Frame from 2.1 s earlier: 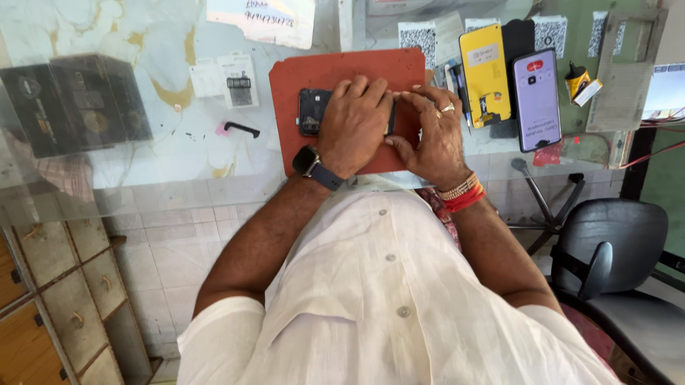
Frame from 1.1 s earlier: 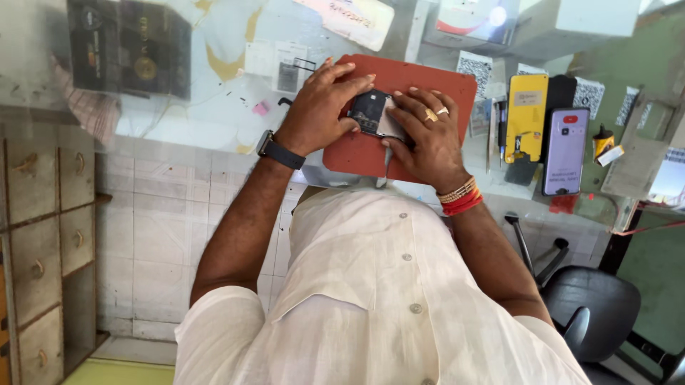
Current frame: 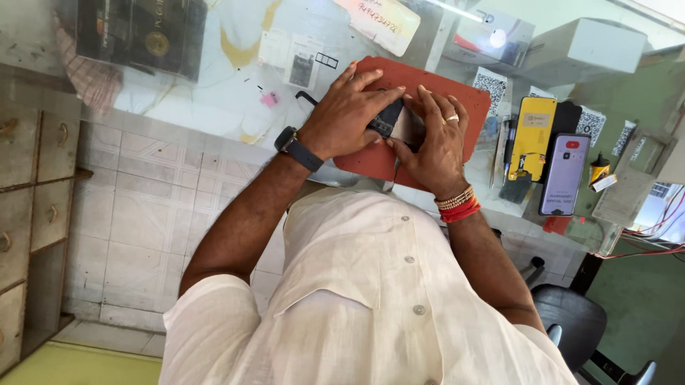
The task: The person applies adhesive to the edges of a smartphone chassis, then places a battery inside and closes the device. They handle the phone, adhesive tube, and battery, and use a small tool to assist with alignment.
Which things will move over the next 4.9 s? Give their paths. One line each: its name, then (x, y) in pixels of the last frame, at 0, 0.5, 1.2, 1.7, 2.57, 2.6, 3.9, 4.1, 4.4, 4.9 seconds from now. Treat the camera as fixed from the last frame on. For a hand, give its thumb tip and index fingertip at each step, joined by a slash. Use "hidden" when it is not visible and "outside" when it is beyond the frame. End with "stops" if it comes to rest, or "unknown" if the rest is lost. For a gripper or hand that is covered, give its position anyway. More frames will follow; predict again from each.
left hand: (378, 133)/(400, 86) (383, 132)/(414, 86) (393, 146)/(417, 103) (397, 149)/(421, 106) (364, 131)/(392, 78) (363, 131)/(391, 77) (380, 136)/(412, 85) (381, 141)/(411, 90) (381, 142)/(406, 90) (381, 128)/(381, 86)
right hand: (390, 142)/(420, 86) (399, 145)/(436, 88) (422, 159)/(466, 110) (437, 156)/(464, 127) (386, 158)/(395, 113) (382, 161)/(387, 115) (405, 150)/(442, 102) (410, 155)/(442, 110) (425, 160)/(454, 123) (425, 161)/(462, 128)

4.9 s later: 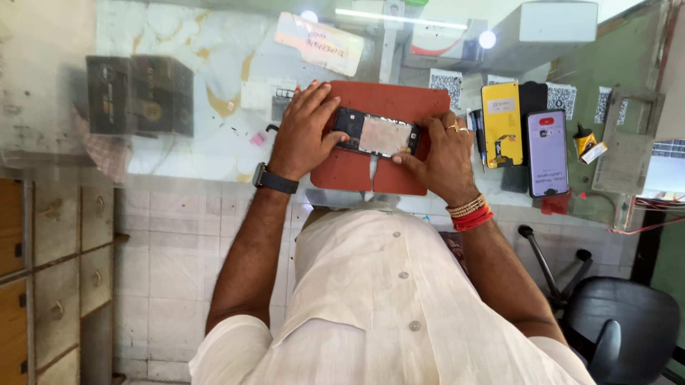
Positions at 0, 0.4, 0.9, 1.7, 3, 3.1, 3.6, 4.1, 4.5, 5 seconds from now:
opened black smartphone chassis: (376, 134) (374, 159) (367, 163) (367, 153) (367, 152) (364, 154) (371, 159) (381, 143) (398, 134) (391, 124)
left hand: (346, 138)/(337, 100) (337, 158)/(336, 149) (342, 167)/(340, 154) (210, 152)/(156, 121) (240, 154)/(218, 135) (270, 155)/(252, 137) (342, 155)/(351, 151) (382, 166)/(375, 131) (403, 170)/(392, 112) (383, 140)/(378, 118)
right hand: (395, 161)/(423, 122) (383, 177)/(403, 145) (376, 173)/(379, 160) (378, 161)/(382, 153) (381, 161)/(383, 155) (380, 163)/(382, 156) (387, 167)/(392, 159) (400, 152)/(395, 151) (415, 138)/(388, 131) (405, 140)/(402, 148)

